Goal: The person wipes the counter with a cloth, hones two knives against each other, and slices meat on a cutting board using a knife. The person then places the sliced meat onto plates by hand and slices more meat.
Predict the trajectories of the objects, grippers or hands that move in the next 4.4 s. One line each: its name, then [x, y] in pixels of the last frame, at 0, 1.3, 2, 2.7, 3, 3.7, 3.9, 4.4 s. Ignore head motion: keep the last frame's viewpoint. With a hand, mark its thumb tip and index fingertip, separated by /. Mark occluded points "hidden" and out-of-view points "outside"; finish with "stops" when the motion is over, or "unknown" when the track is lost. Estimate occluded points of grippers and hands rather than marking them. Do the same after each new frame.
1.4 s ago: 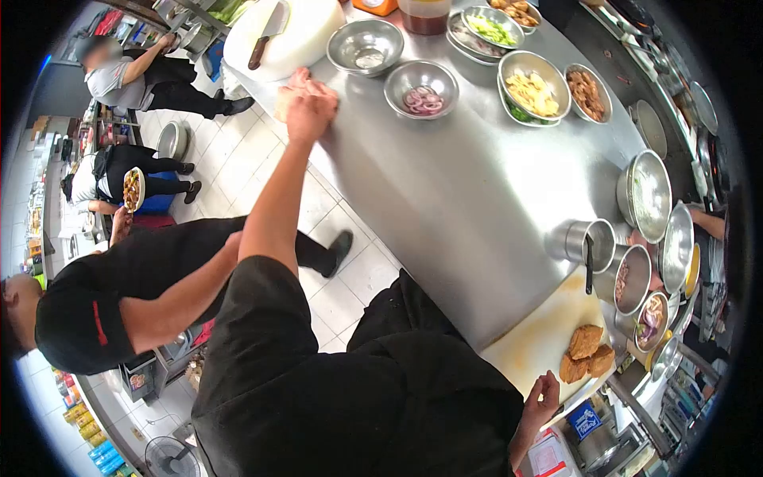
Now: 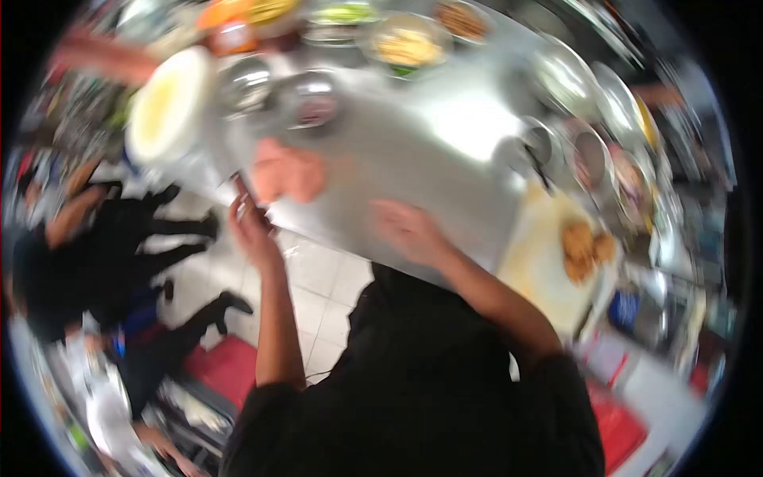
pink cloth: [287, 172] [360, 179] [483, 279] [629, 352] [615, 318] [607, 328] [601, 323] [615, 295]
wide knife with brown handle: [234, 179] [593, 376] [548, 284] stops
long knife with black handle: hidden [599, 295] [599, 295] [599, 295] [599, 297] [603, 297] [601, 296] [590, 315]
left hand: [245, 207]/[239, 198] [340, 193]/[331, 175] [455, 266]/[456, 261] [586, 341]/[589, 322] [587, 332]/[590, 310] [572, 338]/[576, 322] [566, 341]/[570, 324] [565, 345]/[574, 328]
right hand: [375, 228]/[368, 206] [570, 390]/[567, 394] [549, 326]/[559, 321] [626, 343]/[627, 335] [599, 318]/[603, 310] [593, 329]/[595, 319] [589, 323]/[591, 314] [610, 284]/[612, 275]

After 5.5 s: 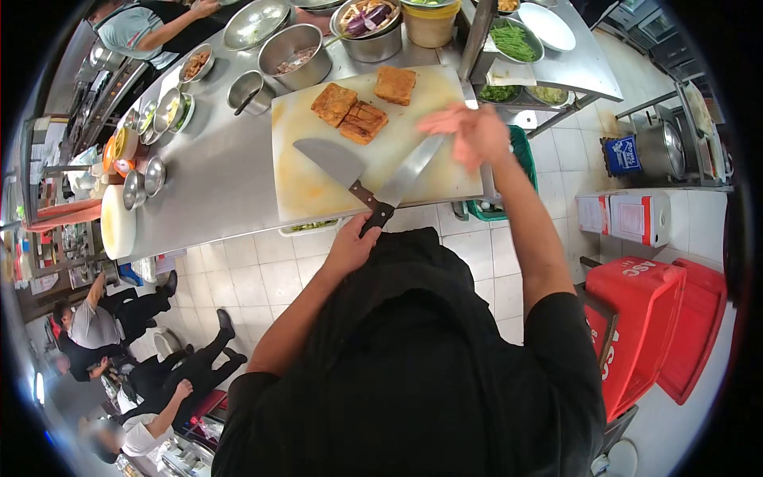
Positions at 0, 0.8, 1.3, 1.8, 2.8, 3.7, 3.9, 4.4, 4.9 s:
pink cloth: [454, 129] [302, 157] [215, 187] stops
wide knife with brown handle: [339, 165] [339, 165] [339, 165] [341, 186] [410, 209] [398, 171] [339, 189] [359, 178] [414, 178]
long knife with black handle: [405, 176] [262, 224] [207, 243] [266, 209] [274, 211] [319, 181] [348, 160] [336, 180] [319, 176]
left hand: [377, 230]/[376, 221] [274, 263]/[267, 257] [231, 274]/[228, 271] [261, 264]/[254, 253] [265, 249]/[273, 247] [306, 251]/[299, 244] [317, 250]/[310, 241] [313, 244]/[308, 234] [306, 247]/[300, 237]
right hand: [464, 126]/[461, 120] [508, 153]/[505, 154] [273, 182]/[277, 153] [366, 235]/[368, 213] [422, 250]/[423, 248] [422, 213]/[428, 217] [375, 220]/[389, 222] [388, 212]/[403, 217] [431, 212]/[444, 220]

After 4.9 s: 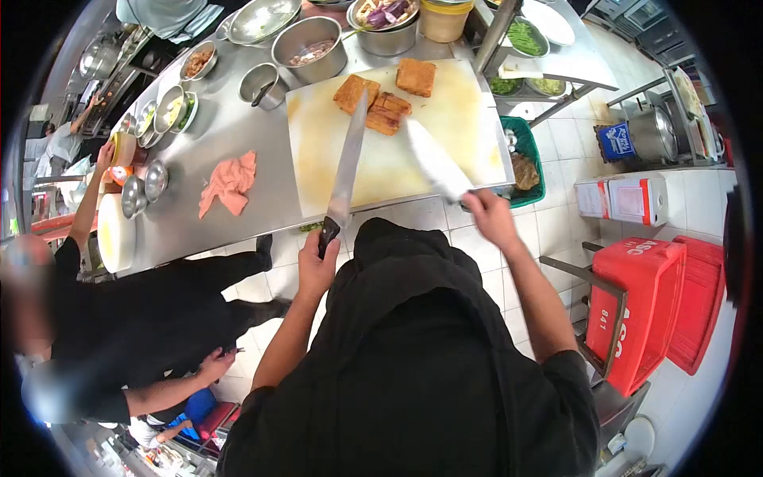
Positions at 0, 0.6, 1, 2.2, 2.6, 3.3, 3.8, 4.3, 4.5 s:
wide knife with brown handle: [441, 167] [361, 171] [380, 183] [442, 184] [373, 168] [448, 165] [367, 194] [444, 159] [365, 196]
long knife with black handle: [348, 167] [387, 144] [382, 148] [364, 158] [380, 156] [352, 165] [385, 145] [360, 158] [385, 147]
left hand: [338, 240]/[330, 231] [360, 229]/[351, 215] [360, 227]/[350, 213] [349, 226]/[338, 212] [355, 231]/[347, 216] [343, 236]/[334, 222] [363, 227]/[355, 213] [349, 229]/[343, 217] [362, 226]/[355, 215]
right hand: [463, 199]/[475, 206] [405, 201]/[424, 207] [421, 211]/[439, 215] [471, 212]/[486, 219] [421, 195]/[433, 201] [472, 195]/[480, 197] [412, 234]/[435, 220] [463, 204]/[481, 209] [418, 228]/[439, 220]

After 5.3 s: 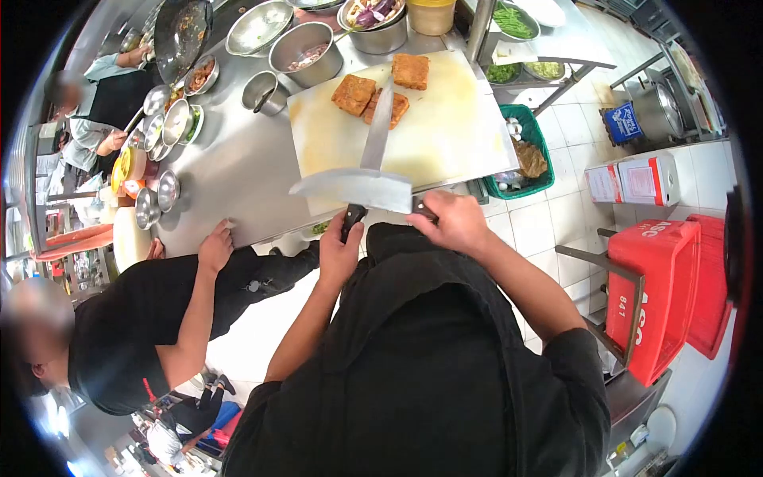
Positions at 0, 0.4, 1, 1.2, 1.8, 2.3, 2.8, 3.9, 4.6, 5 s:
wide knife with brown handle: [364, 188] [374, 186] [332, 199] [327, 194] [340, 192] [427, 148] [465, 160] [441, 128] [392, 135] [349, 146]
long knife with black handle: [374, 143] [364, 151] [361, 148] [356, 146] [360, 144] [347, 168] [290, 186] [277, 166] [274, 176] [274, 176]
scored roast pork block: [386, 109] [386, 109] [386, 109] [386, 109] [386, 109] [386, 109] [386, 109] [386, 109] [358, 142] [361, 142]
left hand: [360, 224]/[352, 212] [351, 227]/[343, 216] [350, 228]/[340, 217] [347, 227]/[336, 215] [348, 220]/[338, 208] [340, 230]/[329, 217] [295, 235]/[285, 231] [296, 197]/[281, 185] [348, 159]/[333, 146] [347, 153]/[335, 143]
right hand: [413, 217]/[435, 211] [418, 216]/[441, 212] [380, 224]/[404, 216] [373, 220]/[395, 209] [386, 221]/[408, 212] [447, 184]/[467, 192] [472, 206]/[476, 207] [476, 160]/[483, 166] [432, 173]/[425, 142] [387, 176]/[371, 147]

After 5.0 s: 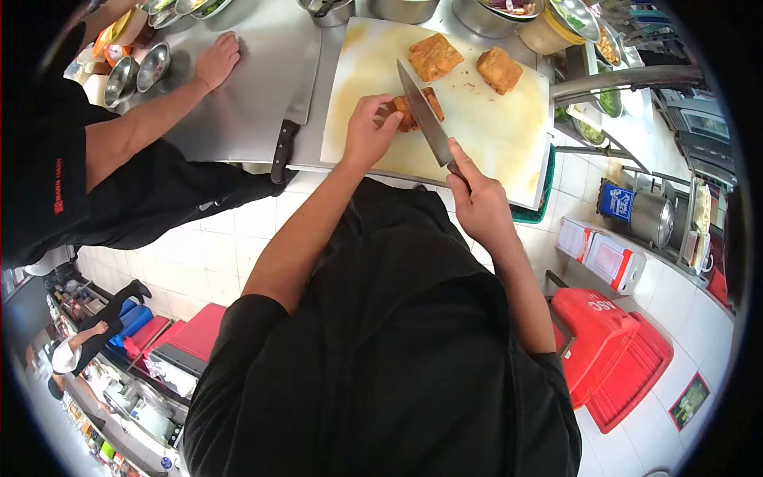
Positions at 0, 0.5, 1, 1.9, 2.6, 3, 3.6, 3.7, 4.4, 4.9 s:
wide knife with brown handle: [427, 122] [413, 120] [413, 120] [407, 115] [450, 105] [435, 116] [431, 122] [430, 123] [415, 89] [467, 120]
scored roast pork block: [416, 110] [416, 110] [416, 110] [416, 111] [406, 115] [417, 111] [426, 110] [425, 110] [426, 112] [433, 110]
left hand: [401, 116]/[392, 98] [399, 113]/[389, 99] [400, 115]/[391, 99] [399, 115]/[390, 100] [377, 123]/[369, 100] [414, 114]/[409, 92] [413, 110]/[409, 95] [412, 111]/[407, 97] [411, 116]/[405, 100] [425, 115]/[420, 94]
right hand: [451, 177]/[452, 138] [434, 181]/[435, 144] [433, 180]/[434, 143] [424, 169]/[425, 133] [463, 172]/[471, 130] [455, 174]/[458, 134] [451, 177]/[452, 141] [449, 175]/[450, 138] [427, 142]/[433, 106] [483, 179]/[488, 138]

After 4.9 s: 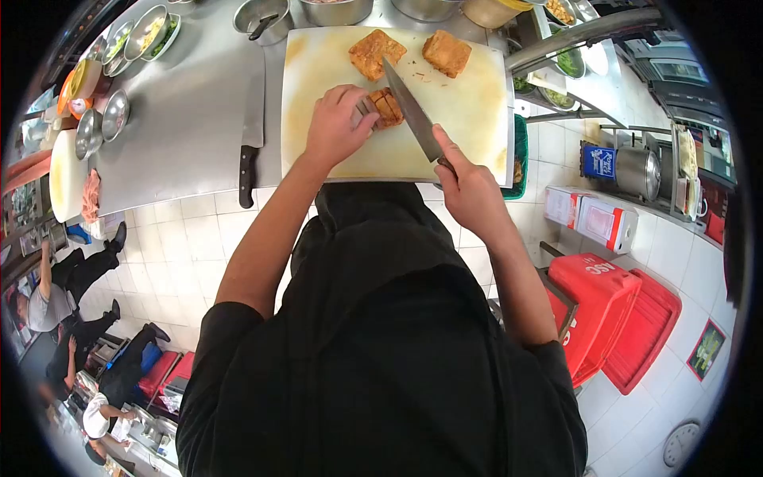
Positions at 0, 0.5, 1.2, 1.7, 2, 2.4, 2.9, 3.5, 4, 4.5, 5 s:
wide knife with brown handle: [412, 113] [403, 113] [403, 127] [399, 111] [472, 140] [475, 142] [390, 176] [380, 157] [369, 153] [337, 152] [321, 130]
scored roast pork block: [381, 109] [383, 112] [383, 114] [373, 119] [360, 124] [360, 124] [351, 125] [324, 128] [331, 136] stops
golden roast pork block: [377, 54] [377, 54] [377, 54] [377, 54] [377, 54] [396, 43] stops
left hand: [373, 116]/[365, 95] [380, 114]/[376, 99] [377, 117]/[371, 103] [360, 125]/[354, 109] [364, 84]/[354, 66] [383, 64]/[366, 41] [340, 155]/[328, 115] [328, 147]/[313, 113] [329, 153]/[321, 118] [329, 152]/[317, 133] [328, 150]/[317, 131]
right hand: [440, 170]/[437, 126] [433, 165]/[426, 126] [427, 166]/[418, 126] [429, 166]/[428, 127] [486, 191]/[493, 155] [489, 198]/[495, 162] [445, 220]/[426, 185] [424, 206]/[412, 169] [408, 203]/[397, 162] [385, 190]/[365, 156] [366, 175]/[346, 139]

